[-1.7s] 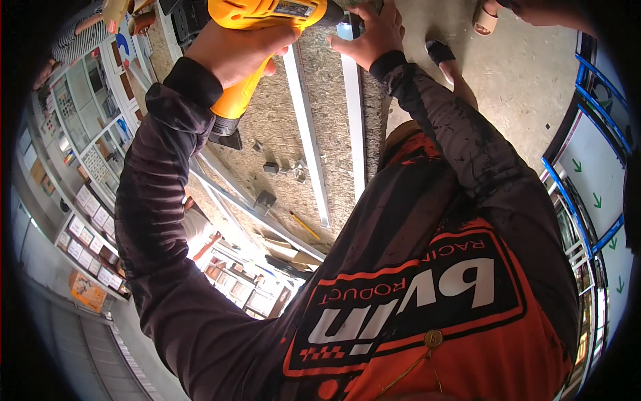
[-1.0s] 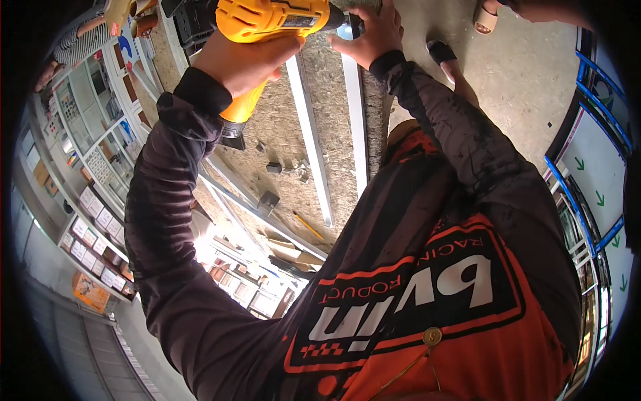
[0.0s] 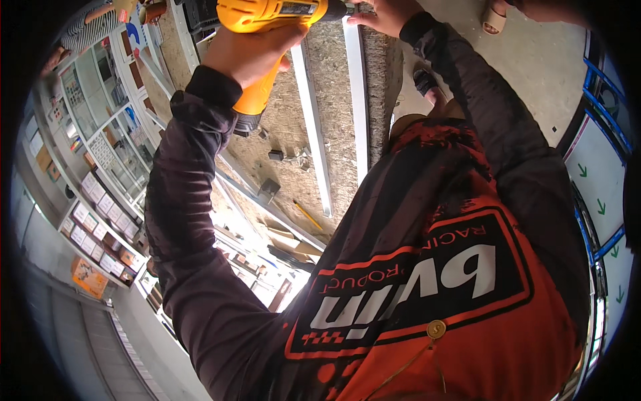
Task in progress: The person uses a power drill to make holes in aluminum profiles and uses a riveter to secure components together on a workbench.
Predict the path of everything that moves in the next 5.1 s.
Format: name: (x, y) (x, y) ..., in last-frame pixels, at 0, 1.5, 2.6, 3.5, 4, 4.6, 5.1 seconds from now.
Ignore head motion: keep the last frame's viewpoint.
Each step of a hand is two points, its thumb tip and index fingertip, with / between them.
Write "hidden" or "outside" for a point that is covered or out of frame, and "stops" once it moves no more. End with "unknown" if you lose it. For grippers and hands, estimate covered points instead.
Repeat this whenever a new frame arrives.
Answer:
yellow cordless drill: (265, 30) (255, 78) (266, 82) (264, 41) (286, 149) (291, 145) (287, 129)
short aluminum profile: (358, 92) (360, 110) (358, 110) (358, 111) (361, 115) (360, 125) (361, 124)
left hand: (297, 31)/(296, 26) (310, 28)/(312, 15) (312, 29)/(310, 24) (295, 35)/(296, 30) (305, 138)/(300, 130) (308, 135)/(305, 128) (306, 128)/(306, 123)

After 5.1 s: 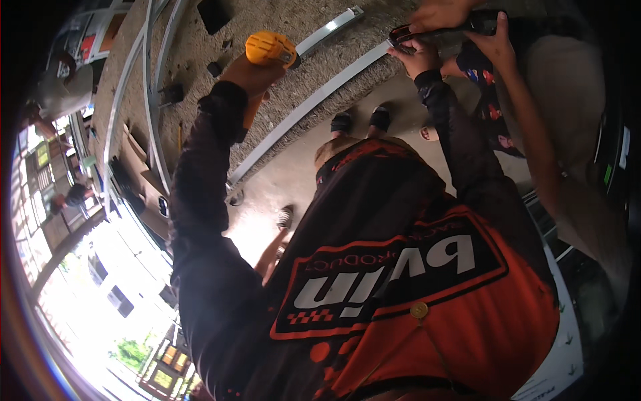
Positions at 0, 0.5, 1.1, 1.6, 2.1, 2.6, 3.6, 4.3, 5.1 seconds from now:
yellow cordless drill: (268, 56) (279, 46) (278, 43) (278, 48) (260, 98) (211, 89) (202, 100) stops
short aluminum profile: (306, 105) (309, 105) (304, 105) (310, 103) (307, 110) (299, 117) (275, 91) (274, 94) (259, 105)
short aluminum profile: (299, 50) (299, 50) (299, 50) (299, 50) (299, 50) (299, 50) (255, 83) (259, 86) (246, 103)
left hand: (282, 69)/(279, 67) (294, 65)/(290, 59) (291, 64)/(287, 58) (291, 69)/(289, 61) (271, 109)/(265, 89) (208, 105)/(189, 84) (264, 116)/(241, 99) (267, 113)/(239, 99) (223, 154)/(218, 156)
right hand: (385, 50)/(399, 44) (387, 51)/(403, 46) (376, 64)/(395, 50) (327, 82)/(329, 78) (338, 78)/(339, 75) (340, 72)/(341, 70) (307, 77)/(297, 49) (305, 78)/(283, 61) (313, 74)/(293, 52)

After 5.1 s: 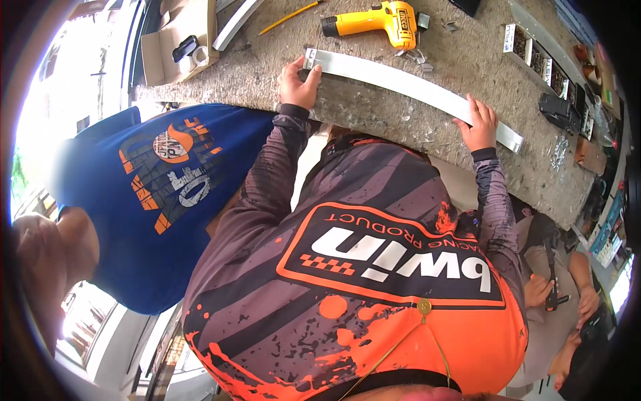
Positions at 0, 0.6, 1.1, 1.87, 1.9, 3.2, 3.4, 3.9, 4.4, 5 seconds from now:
yellow cordless drill: (383, 23) (383, 23) (394, 21) (510, 117) (510, 117) (469, 80) stops
short aluminum profile: (413, 90) (415, 94) (440, 104) (450, 114) (450, 115) (421, 125) (419, 127) (421, 127) (479, 162) (429, 123)
short aluminum profile: (416, 81) (419, 86) (437, 93) (441, 100) (441, 102) (428, 84) stops
long aluminum profile with printed film: (240, 18) (240, 18) (240, 18) (240, 18) (240, 18) (240, 18) outside outside (548, 187) (559, 279)
left hand: (318, 69)/(304, 61) (319, 69)/(303, 60) (354, 39)/(364, 6) (487, 127)/(492, 104) (488, 123)/(494, 101) (411, 33)/(405, 6) (280, 8)/outside (285, 3)/outside (497, 156)/(507, 133) (497, 167)/(507, 153)
right hand: (456, 119)/(469, 95) (455, 121)/(467, 98) (448, 118)/(460, 99) (436, 113)/(451, 97) (435, 114)/(450, 97) (441, 143)/(449, 130) (447, 150)/(462, 131) (447, 143)/(466, 136) (608, 203)/(600, 144) (589, 251)/(586, 219)

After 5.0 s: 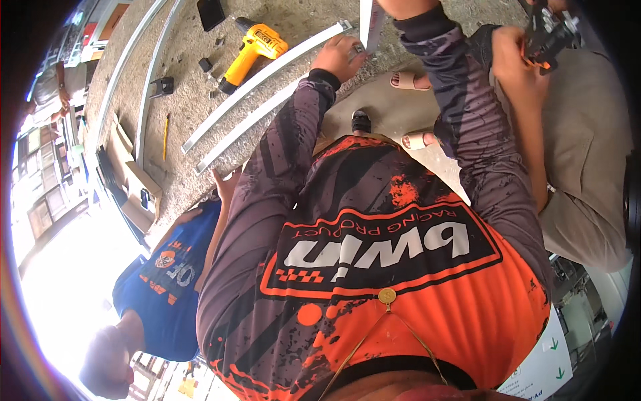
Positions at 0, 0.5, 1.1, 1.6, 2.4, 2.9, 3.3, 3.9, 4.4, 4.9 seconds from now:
short aluminum profile: (272, 104) (272, 103) (267, 107) (258, 108) hidden hidden hidden (249, 111) (270, 98) (273, 99)
long aluminum profile with printed film: (372, 18) (352, 21) outside outside (189, 4) (184, 5) outside outside outside outside
left hand: (365, 58)/(356, 40) (362, 55)/(350, 46) (365, 56)/(355, 49) (354, 59)/(343, 48) (349, 61)/(343, 51) (348, 60)/(343, 52) (351, 62)/(346, 55) (354, 63)/(342, 56) (366, 59)/(355, 47) (366, 59)/(361, 46)
right hand: outside outside outside outside (363, 69)/(359, 46) (364, 74)/(359, 51) (365, 65)/(371, 41) outside/(330, 17) outside/(366, 15) outside/(374, 11)

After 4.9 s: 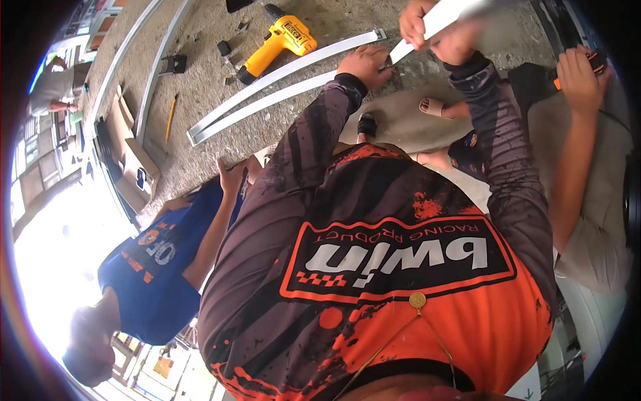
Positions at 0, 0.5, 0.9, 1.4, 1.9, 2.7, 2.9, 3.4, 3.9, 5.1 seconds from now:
yellow cordless drill: (280, 42) (280, 42) (280, 42) (280, 42) (280, 42) (280, 42) (280, 42) (280, 42) (294, 35) (360, 51)
short aluminum profile: (285, 94) (274, 98) (266, 97) (275, 96) (289, 102) stops
short aluminum profile: (275, 76) (275, 76) (275, 76) (275, 76) (275, 76) (275, 76) (275, 76) (275, 76) (290, 77) (265, 92)
long aluminum profile with printed film: (456, 10) outside outside outside outside (160, 18) (171, 25) (156, 45) outside outside
left hand: (390, 71)/(386, 57) (380, 71)/(375, 62) (378, 71)/(375, 61) (384, 72)/(373, 47) (224, 95)/(213, 91) (147, 113)/(139, 107) (155, 107)/(147, 101) (161, 112)/(148, 103) (298, 55)/(275, 24) (350, 83)/(350, 45)
right hand: (484, 21)/(416, 33) (382, 86)/(386, 64) (385, 86)/(391, 62) (373, 22)/(384, 5) (242, 88)/(229, 59) (325, 75)/(327, 68) (329, 77)/(331, 70) (328, 77)/(329, 66) (325, 71)/(331, 56) (292, 69)/(300, 64)

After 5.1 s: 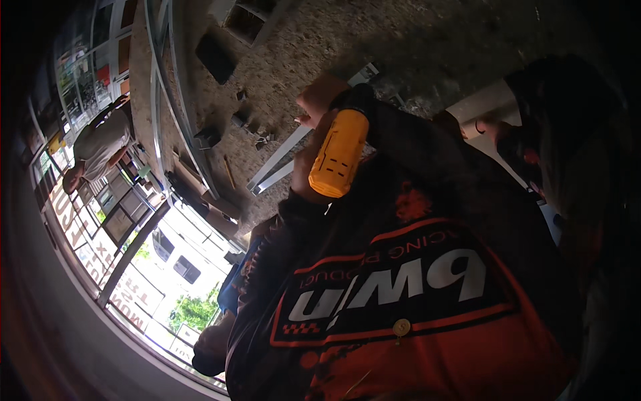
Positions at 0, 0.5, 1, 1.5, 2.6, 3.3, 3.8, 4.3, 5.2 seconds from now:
yellow cordless drill: (338, 152) (320, 106) (326, 102) (336, 112) (326, 145) (309, 96) (305, 86) (308, 83) (182, 191)
short aluminum profile: (296, 137) (375, 72) (376, 74) (366, 77) (302, 133) (371, 73) (368, 73) (354, 85) (305, 122)
left hand: (354, 155)/(338, 115) (342, 125)/(341, 97) (349, 122)/(345, 87) (351, 126)/(353, 97) (345, 153)/(324, 112) (336, 117)/(332, 96) (335, 110)/(334, 92) (338, 99)/(338, 83) (229, 158)/(240, 127)
right hand: (306, 124)/(314, 109) (315, 126)/(319, 114) (317, 127)/(321, 115) (308, 121)/(310, 111) (311, 112)/(313, 108) (347, 107)/(334, 91) (532, 63)/(498, 28) (556, 74)/(511, 29) (322, 120)/(324, 99)

